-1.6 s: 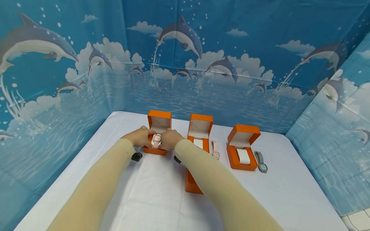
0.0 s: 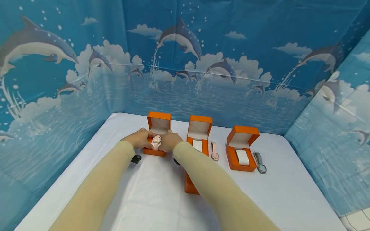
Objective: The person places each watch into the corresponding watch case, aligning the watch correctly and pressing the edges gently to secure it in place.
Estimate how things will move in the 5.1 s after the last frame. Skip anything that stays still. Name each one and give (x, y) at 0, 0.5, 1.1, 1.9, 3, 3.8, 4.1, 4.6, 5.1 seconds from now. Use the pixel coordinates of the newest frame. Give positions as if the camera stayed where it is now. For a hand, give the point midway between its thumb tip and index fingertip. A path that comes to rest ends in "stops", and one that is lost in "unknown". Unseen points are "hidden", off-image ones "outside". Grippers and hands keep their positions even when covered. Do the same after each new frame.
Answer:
left hand: (161, 141) (161, 142) (161, 141) (161, 141) (156, 111) (157, 114) (156, 115) (156, 116) (156, 120)
right hand: (166, 147) (166, 147) (165, 145) (164, 145) (173, 114) (173, 116) (172, 117) (172, 119) (171, 122)

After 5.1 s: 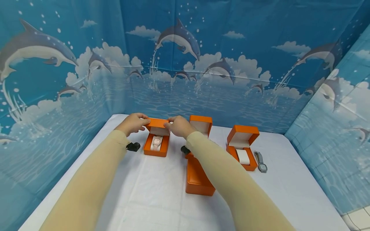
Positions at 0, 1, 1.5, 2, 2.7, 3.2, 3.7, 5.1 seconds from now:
left hand: (156, 120) (156, 126) (155, 132) (154, 140) (154, 143) (154, 143) (154, 143) (201, 146)
right hand: (171, 122) (170, 129) (170, 136) (169, 146) (170, 148) (171, 148) (176, 140) (222, 155)

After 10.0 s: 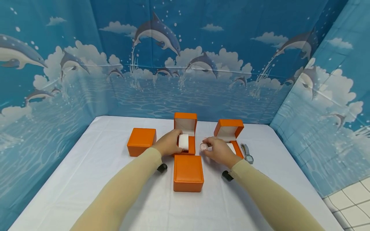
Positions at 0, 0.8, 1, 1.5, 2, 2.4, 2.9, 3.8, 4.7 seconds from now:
pink watch: (204, 146) (204, 144) (203, 143) (203, 135) (197, 133) (196, 133) (195, 134) stops
white watch cushion: (183, 142) (184, 139) (185, 140) (187, 136) stops
left hand: (189, 143) (190, 140) (190, 140) (192, 136) stops
right hand: (208, 147) (208, 144) (207, 143) (207, 135) (202, 132) (200, 132) stops

